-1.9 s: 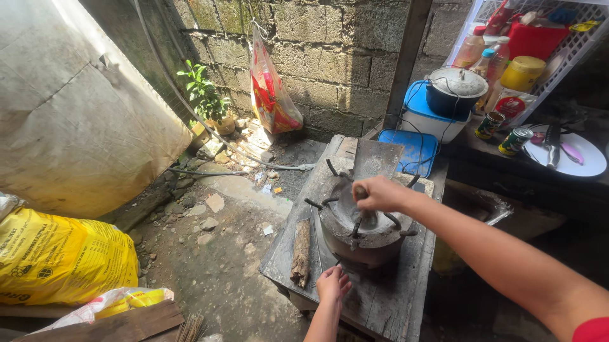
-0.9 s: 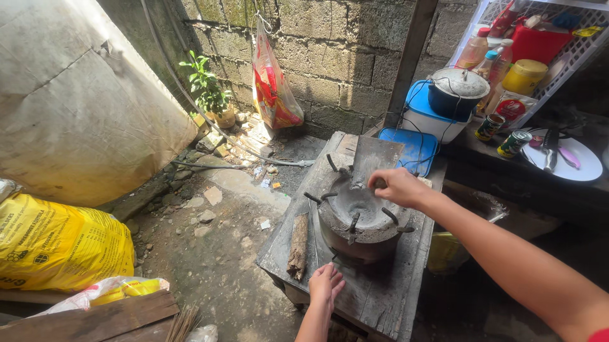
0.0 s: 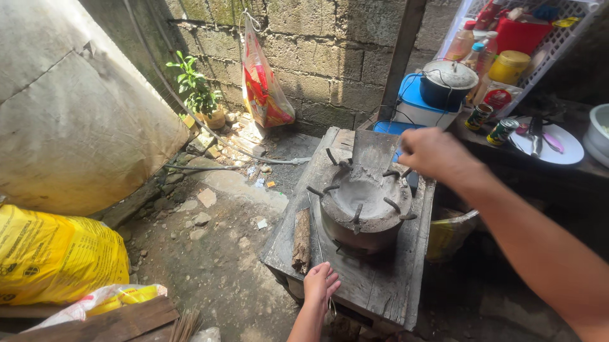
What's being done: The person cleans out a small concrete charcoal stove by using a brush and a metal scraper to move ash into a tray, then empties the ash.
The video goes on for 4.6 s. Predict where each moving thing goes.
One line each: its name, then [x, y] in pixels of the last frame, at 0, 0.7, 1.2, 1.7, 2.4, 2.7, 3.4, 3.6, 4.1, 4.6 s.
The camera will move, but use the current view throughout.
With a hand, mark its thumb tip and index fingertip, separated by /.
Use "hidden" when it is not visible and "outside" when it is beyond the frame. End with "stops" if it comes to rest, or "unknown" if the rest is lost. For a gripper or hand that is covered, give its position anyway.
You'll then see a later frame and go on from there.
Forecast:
short stick-bristle hand brush: [403, 163] [378, 176] [386, 167] [392, 178] [411, 167] [376, 200] [361, 189] [361, 187] [376, 166] [376, 193]
left hand: [327, 264]/[327, 264] [324, 269]/[325, 269] [325, 266]/[326, 265] [322, 272]/[322, 272] [336, 286]/[333, 286] [340, 287]/[336, 286] [337, 290]/[333, 289] [337, 288]/[335, 286] [338, 284]/[335, 283] [337, 279]/[335, 277]
right hand: [402, 156]/[405, 148] [368, 170]/[371, 165] [392, 151]/[392, 146] [406, 154]/[404, 153] [422, 151]/[418, 148] [390, 182]/[384, 178] [374, 184]/[370, 179] [375, 179]/[371, 176] [384, 160]/[381, 156] [370, 181]/[367, 181]

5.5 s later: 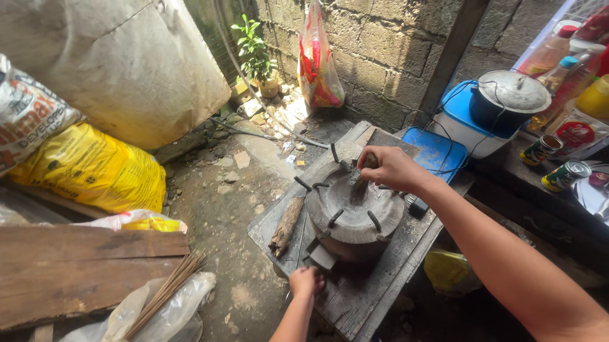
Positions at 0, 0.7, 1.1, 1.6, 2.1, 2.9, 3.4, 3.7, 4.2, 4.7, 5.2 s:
short stick-bristle hand brush: [363, 181] [364, 193] [352, 191] [356, 198] [355, 179] [348, 184] [367, 197] [346, 188] [358, 166] [359, 180] [361, 171]
left hand: [315, 268]/[313, 267] [306, 258]/[309, 258] [305, 255]/[309, 257] [308, 257]/[311, 256] [320, 249]/[315, 248] [313, 255]/[310, 254] stops
right hand: [363, 174]/[363, 169] [351, 175]/[353, 173] [346, 185]/[345, 181] [347, 189]/[348, 186] [355, 172]/[355, 167] [357, 182]/[354, 180] [356, 179]/[360, 178] [349, 185]/[345, 182] [367, 165]/[364, 162] [380, 172]/[379, 169] [369, 176]/[369, 173]

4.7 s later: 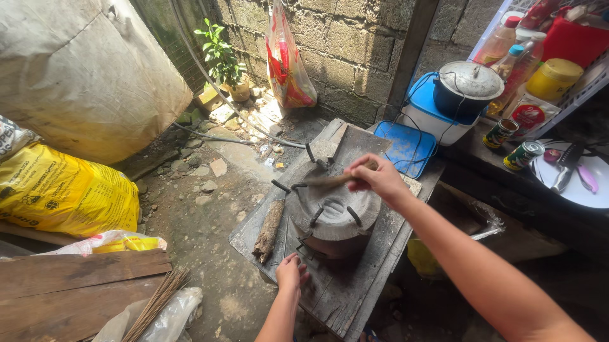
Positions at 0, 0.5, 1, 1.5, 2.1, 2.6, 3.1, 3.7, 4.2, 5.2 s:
short stick-bristle hand brush: [335, 180] [336, 170] [337, 182] [344, 171] [341, 185] [341, 195] [357, 185] [349, 197] [340, 204] [217, 219]
rectangular metal ash tray: [303, 246] [303, 246] [303, 249] [306, 257] [305, 250] [304, 247] [300, 260] [291, 269] [285, 287] [185, 267]
left hand: [296, 258]/[297, 253] [296, 256]/[297, 253] [301, 249]/[296, 249] [293, 263]/[286, 266] [294, 257]/[289, 257] [300, 254]/[291, 252] [286, 271]/[281, 269] [267, 296]/[261, 293] [254, 330]/[252, 326] [153, 308]/[157, 304]
right hand: [354, 169]/[353, 167] [344, 174]/[343, 171] [332, 174]/[333, 170] [351, 170]/[348, 165] [339, 186]/[337, 181] [339, 190]/[338, 186] [363, 185]/[360, 179] [357, 194]/[354, 189] [347, 206]/[344, 198] [224, 224]/[226, 217]

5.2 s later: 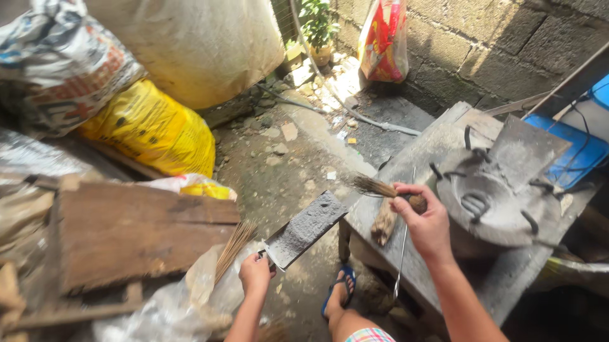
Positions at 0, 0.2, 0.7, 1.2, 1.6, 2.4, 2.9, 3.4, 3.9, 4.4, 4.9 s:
short stick-bristle hand brush: [388, 192] [381, 173] [382, 141] [381, 115] [383, 110] [395, 115] [389, 141] [392, 204] [478, 270] [532, 326] [595, 338]
rectangular metal ash tray: [304, 229] [309, 204] [328, 146] [353, 73] [377, 56] [380, 55] [344, 117] [345, 173] [375, 263] [399, 274] [420, 267]
left hand: [265, 260]/[267, 257] [273, 231]/[273, 228] [294, 164]/[297, 166] [355, 81]/[353, 77] [376, 72]/[378, 72] [371, 77]/[371, 71] [328, 124]/[320, 125] [303, 184]/[300, 182] [329, 257]/[333, 247] [359, 295]/[353, 280] [396, 287]/[387, 284]
right hand: [397, 200]/[399, 192] [390, 181]/[391, 174] [386, 151]/[388, 146] [381, 123]/[384, 120] [381, 117]/[385, 115] [391, 126]/[396, 123] [387, 152]/[393, 149] [406, 222]/[410, 214] [520, 321]/[522, 309] outside outside

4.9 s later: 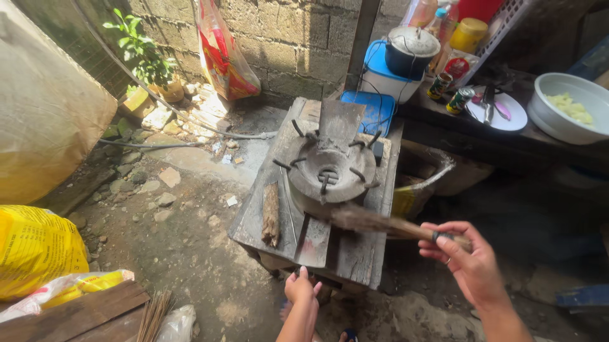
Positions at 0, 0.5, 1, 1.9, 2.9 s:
short stick-bristle hand brush: [400, 227] [345, 152] [318, 139] [342, 161] [290, 209]
rectangular metal ash tray: [313, 241] [317, 226] [312, 222] [312, 222] hidden
left hand: [304, 269]/[299, 271] [312, 236]/[307, 231] [297, 242]/[295, 235] [276, 253]/[272, 247] [269, 227]/[257, 225]
right hand: [443, 240]/[439, 229] [354, 153]/[355, 145] [324, 126]/[325, 126] [337, 146]/[337, 144] [300, 249]/[295, 235]

